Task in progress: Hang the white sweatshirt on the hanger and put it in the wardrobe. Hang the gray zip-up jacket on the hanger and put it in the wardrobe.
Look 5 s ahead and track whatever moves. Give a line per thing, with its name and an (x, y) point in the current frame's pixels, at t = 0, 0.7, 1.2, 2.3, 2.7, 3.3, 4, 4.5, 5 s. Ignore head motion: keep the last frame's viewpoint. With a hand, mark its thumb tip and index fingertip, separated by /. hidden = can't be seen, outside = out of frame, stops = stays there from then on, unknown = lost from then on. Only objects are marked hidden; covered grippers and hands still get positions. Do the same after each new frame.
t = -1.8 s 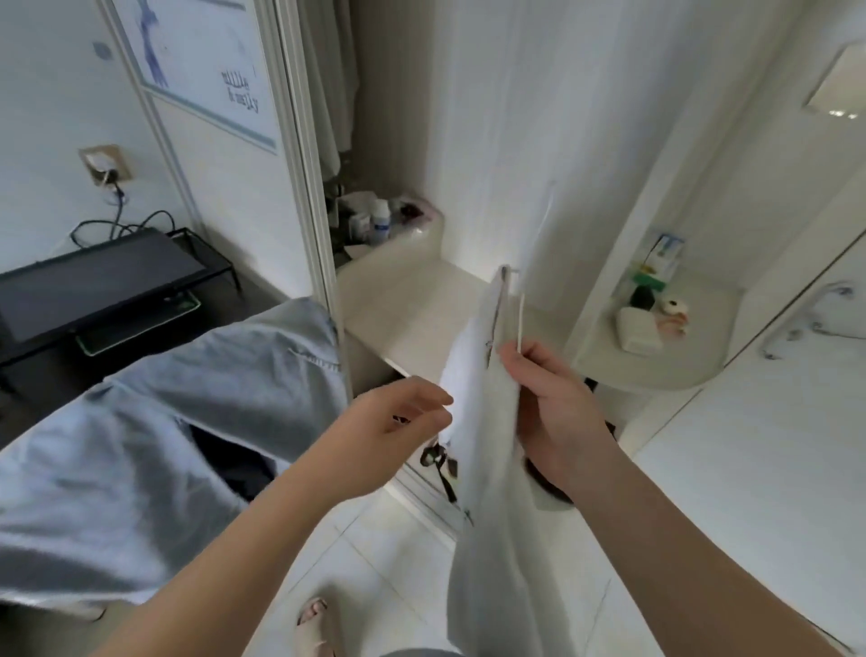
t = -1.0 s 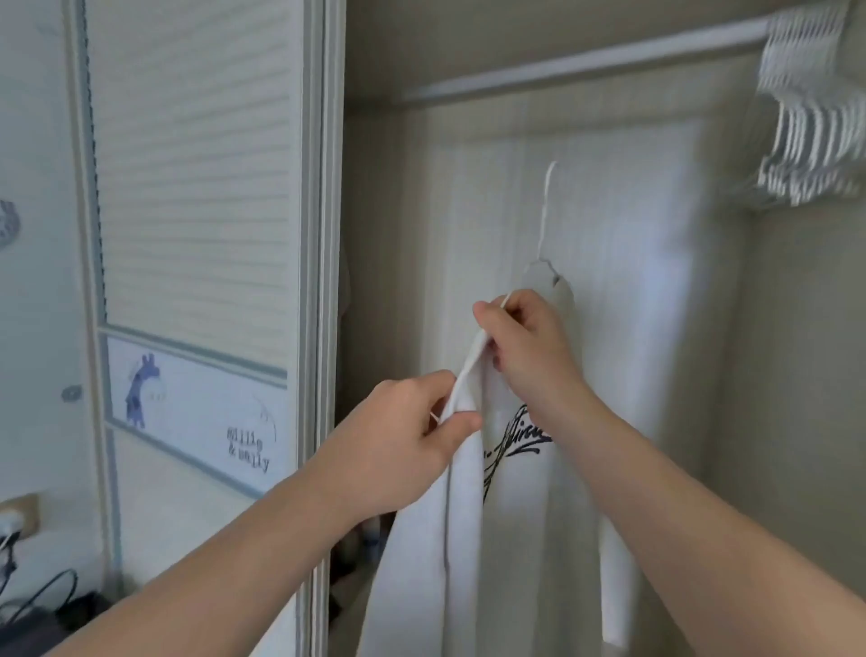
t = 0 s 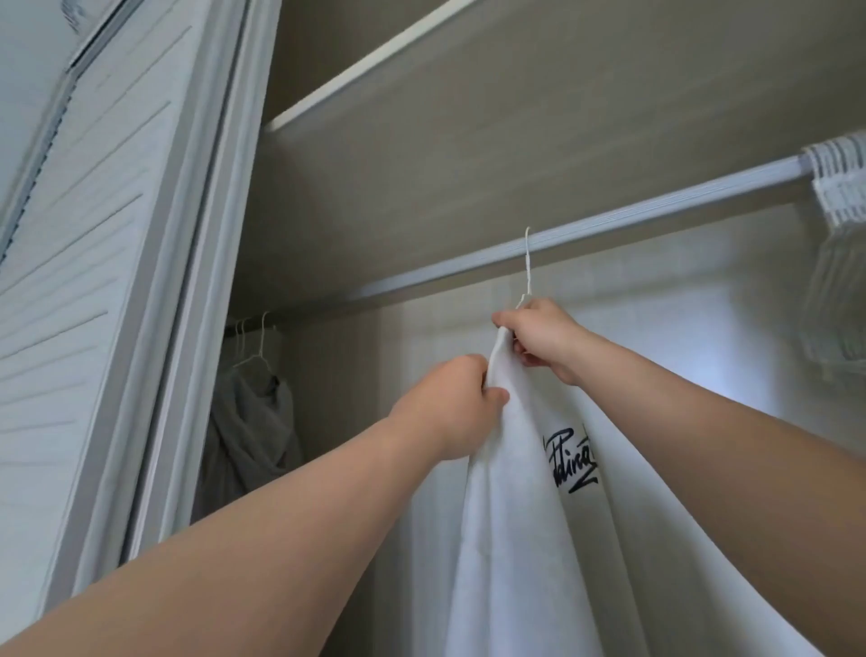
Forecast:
white sweatshirt: (534, 508) (522, 550) (444, 576) (246, 578) (272, 613) outside hidden hidden hidden
white wire hanger: (528, 301) (523, 316) (451, 329) (282, 369) (289, 365) hidden hidden hidden hidden
left hand: (499, 386)/(483, 401) (409, 515)/(404, 494) (317, 536)/(334, 513) (224, 517)/(220, 508) (237, 567)/(250, 533) unknown
right hand: (496, 321)/(507, 328) (415, 374)/(472, 371) (390, 367)/(413, 361) (284, 399)/(279, 410) (307, 428)/(309, 410) unknown

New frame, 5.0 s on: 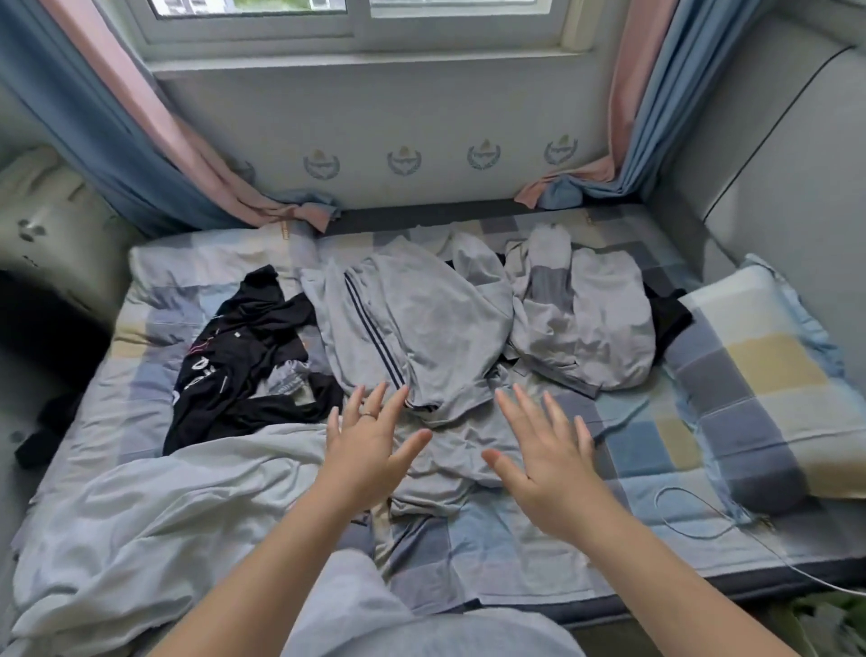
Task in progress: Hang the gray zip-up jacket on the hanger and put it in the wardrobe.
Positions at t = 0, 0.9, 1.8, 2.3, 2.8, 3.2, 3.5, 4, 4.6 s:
gray zip-up jacket: (419, 322) (419, 322) (419, 322) (386, 298) (390, 309) (399, 315) (418, 342) (387, 388) (393, 382)
left hand: (424, 429)/(405, 384) (333, 293)/(324, 276) (359, 281)/(343, 271) (359, 283)/(340, 273) (357, 281)/(345, 267) (363, 300)/(364, 295) (362, 359)/(366, 355) (336, 454)/(335, 449) (336, 417)/(331, 418)
right hand: (488, 445)/(498, 387) (369, 299)/(376, 271) (370, 269)/(369, 255) (357, 261)/(361, 258) (379, 278)/(384, 282) (383, 300)/(386, 303) (391, 347)/(398, 351) (377, 425)/(386, 429) (405, 384)/(406, 399)

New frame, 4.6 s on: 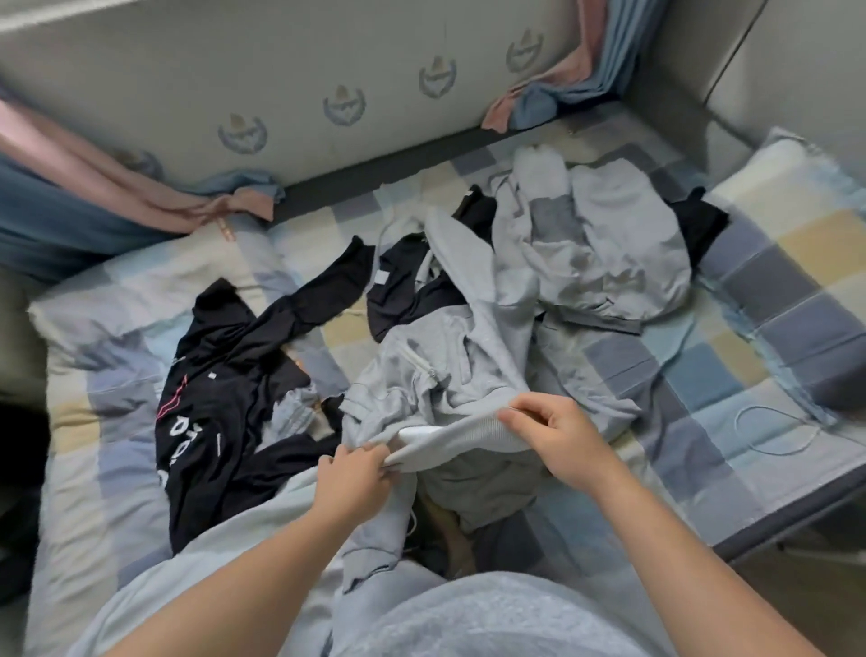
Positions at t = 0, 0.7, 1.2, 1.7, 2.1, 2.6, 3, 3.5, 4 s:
gray zip-up jacket: (453, 400) (518, 386) (465, 324) (341, 397) (330, 405) (417, 343) (435, 407) (423, 426) (480, 418)
left hand: (392, 463)/(384, 464) (634, 396)/(669, 418) unknown
right hand: (498, 413)/(513, 437) outside unknown

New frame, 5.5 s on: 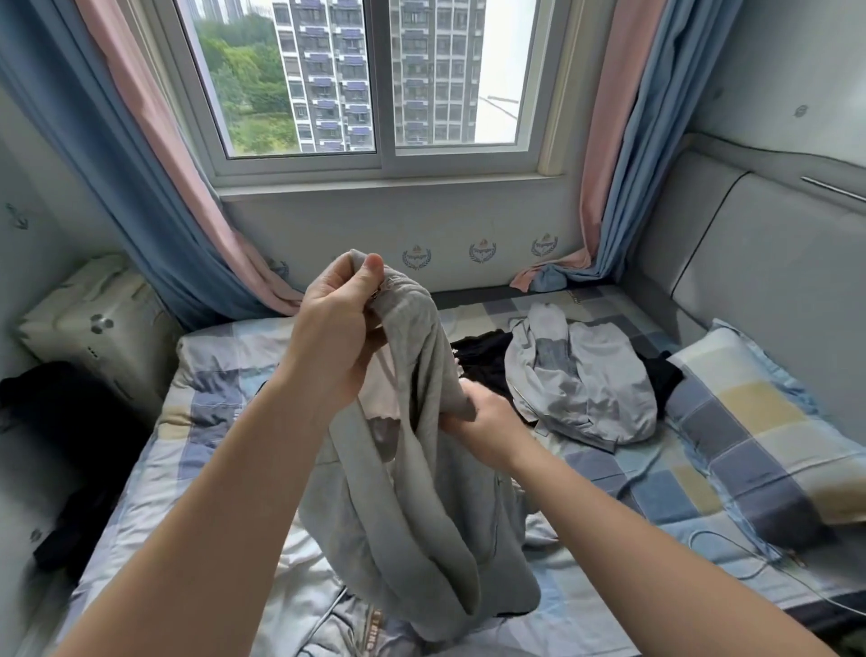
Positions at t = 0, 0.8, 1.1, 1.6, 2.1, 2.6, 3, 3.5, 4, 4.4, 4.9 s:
gray zip-up jacket: (419, 467) (493, 474) (477, 461) (407, 490) (374, 507) (477, 471) (459, 456) (445, 500) (409, 503) (412, 526) (435, 528)
left hand: (378, 259)/(379, 282) (404, 382)/(376, 354) (488, 443)/(460, 396) (375, 355)/(376, 383) (378, 354)/(387, 354) (368, 437)/(357, 451) (378, 429)/(405, 472) (381, 434)/(386, 439) (360, 427)/(381, 412) (344, 430)/(369, 427) (391, 474)/(384, 488)
right hand: (433, 422)/(437, 399) (483, 342)/(464, 348) (486, 302)/(469, 313) (479, 354)/(471, 344) (416, 429)/(415, 422) (479, 363)/(480, 362) (501, 361)/(491, 359) (508, 401)/(487, 402) (482, 450)/(487, 461) (458, 473)/(463, 464) (469, 422)/(463, 428)

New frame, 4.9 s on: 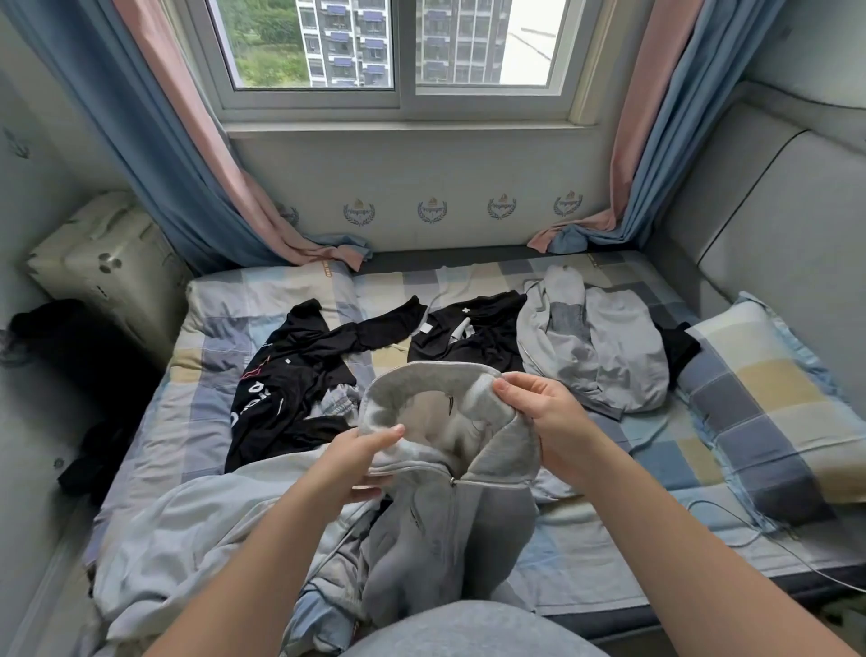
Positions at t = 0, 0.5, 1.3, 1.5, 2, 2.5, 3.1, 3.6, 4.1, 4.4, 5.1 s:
gray zip-up jacket: (447, 488) (473, 501) (460, 489) (460, 484) (448, 479) (461, 500) (558, 551) outside hidden hidden hidden
left hand: (403, 431)/(394, 444) (400, 445)/(417, 444) (393, 407)/(400, 424) (417, 454)/(419, 456) (421, 418)/(418, 414) (409, 416)/(423, 409) (594, 479)/(609, 489) outside unknown
right hand: (489, 385)/(482, 391) (542, 385)/(538, 396) (534, 388)/(509, 396) (523, 380)/(496, 389) (505, 437)/(517, 436) (558, 426)/(508, 446) (668, 545)/(655, 568) outside unknown

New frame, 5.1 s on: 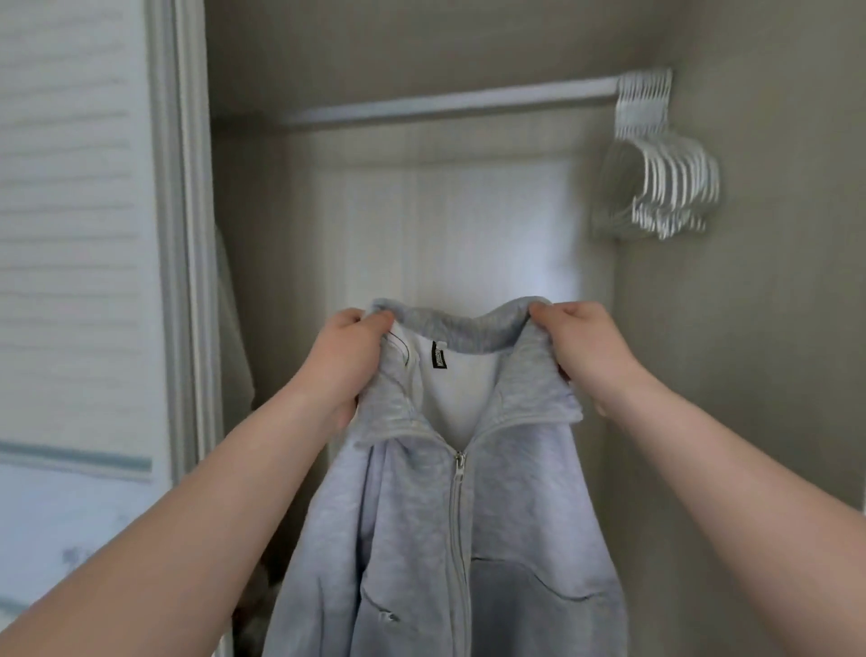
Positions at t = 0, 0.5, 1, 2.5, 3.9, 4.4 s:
gray zip-up jacket: (453, 501) (459, 328) (469, 322) (447, 371) hidden hidden
left hand: (388, 319)/(398, 333) (421, 159)/(439, 154) (443, 156)/(450, 156) (421, 195)/(428, 211) unknown
right hand: (529, 305)/(541, 333) (566, 127)/(569, 122) (652, 145)/(646, 129) (686, 179)/(672, 166) unknown

